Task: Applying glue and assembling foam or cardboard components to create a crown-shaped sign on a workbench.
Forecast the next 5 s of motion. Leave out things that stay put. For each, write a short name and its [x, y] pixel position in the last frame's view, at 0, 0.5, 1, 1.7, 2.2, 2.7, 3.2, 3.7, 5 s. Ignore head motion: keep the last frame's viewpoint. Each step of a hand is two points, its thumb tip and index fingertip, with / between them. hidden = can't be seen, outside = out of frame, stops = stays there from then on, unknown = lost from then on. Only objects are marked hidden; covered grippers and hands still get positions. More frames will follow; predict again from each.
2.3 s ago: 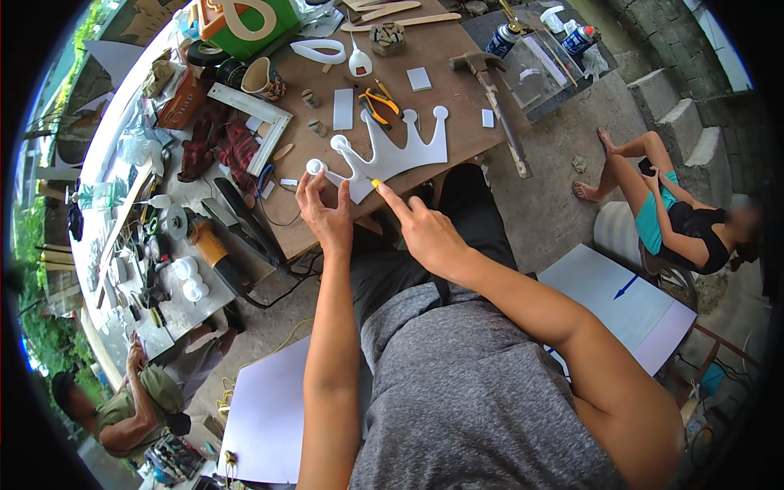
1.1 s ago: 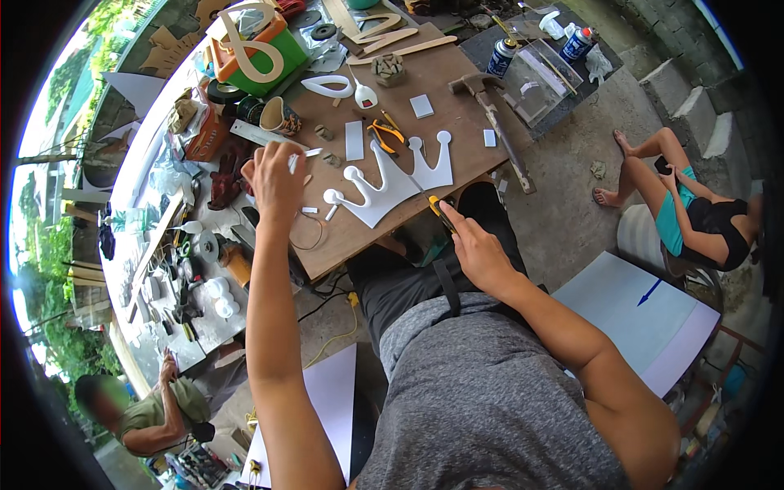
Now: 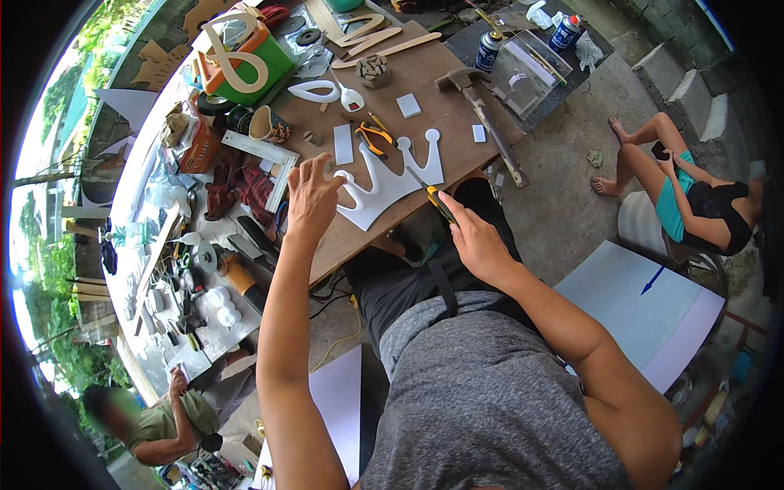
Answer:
yellow and black utility knife: [435, 196] [441, 177] [438, 180] [422, 148] [422, 134] [445, 151] [466, 172] [466, 171] [426, 113]
left hand: [331, 192]/[341, 182] [320, 211]/[310, 203] [334, 214]/[318, 205] [337, 230]/[324, 220] [336, 235]/[323, 223] [333, 214]/[319, 203] [341, 194]/[337, 184] [340, 195]/[337, 187] [329, 228]/[317, 215]
right hand: [453, 227]/[445, 191] [459, 204]/[453, 181] [456, 197]/[451, 192] [438, 164]/[435, 164] [435, 153]/[434, 150] [459, 172]/[457, 165] [477, 196]/[477, 187] [477, 194]/[477, 185] [380, 114]/[376, 88]

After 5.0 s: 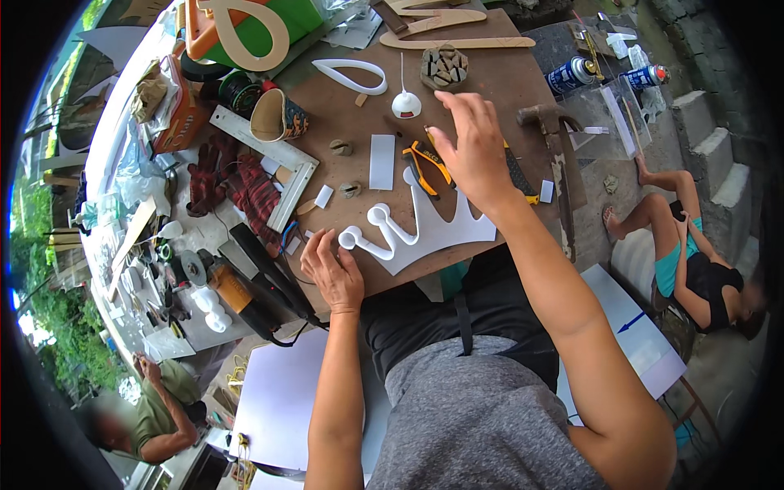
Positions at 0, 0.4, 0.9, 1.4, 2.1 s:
white glue bottle with long nozzle: [405, 104] [406, 105] [425, 123] [481, 257] [472, 264]
right hand: [437, 132]/[442, 97] [416, 124]/[418, 90] [434, 139]/[436, 116] [484, 264]/[481, 239] [478, 270]/[473, 247]

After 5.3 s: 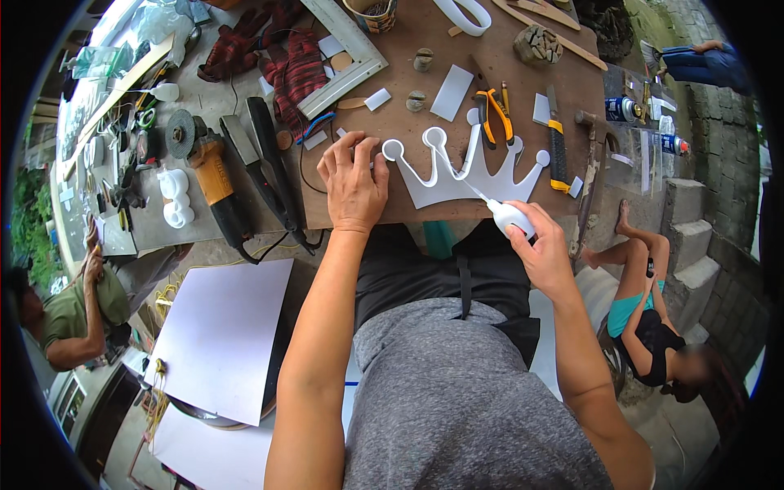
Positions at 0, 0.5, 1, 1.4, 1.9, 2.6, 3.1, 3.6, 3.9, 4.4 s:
white glue bottle with long nozzle: [511, 219] [512, 218] [512, 219] [521, 211] [564, 109] [572, 85] [578, 85] stops
right hand: [510, 228]/[510, 206] [510, 228]/[510, 207] [511, 229]/[510, 208] [518, 220]/[518, 199] [557, 116]/[573, 95] [580, 94]/[602, 84] [459, 129]/[449, 118] [456, 111]/[442, 104] [459, 109]/[445, 103] [464, 113]/[449, 107]

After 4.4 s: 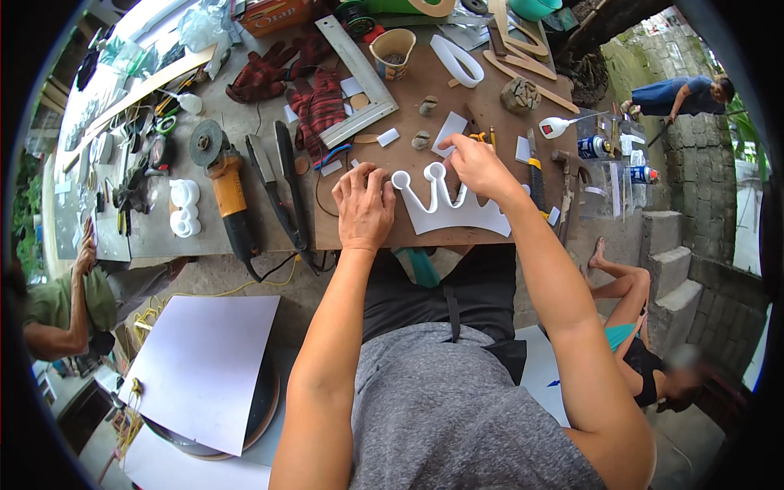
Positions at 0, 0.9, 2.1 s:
right hand: [458, 153]/[445, 149] [432, 147]/[425, 145] [490, 138]/[481, 129]

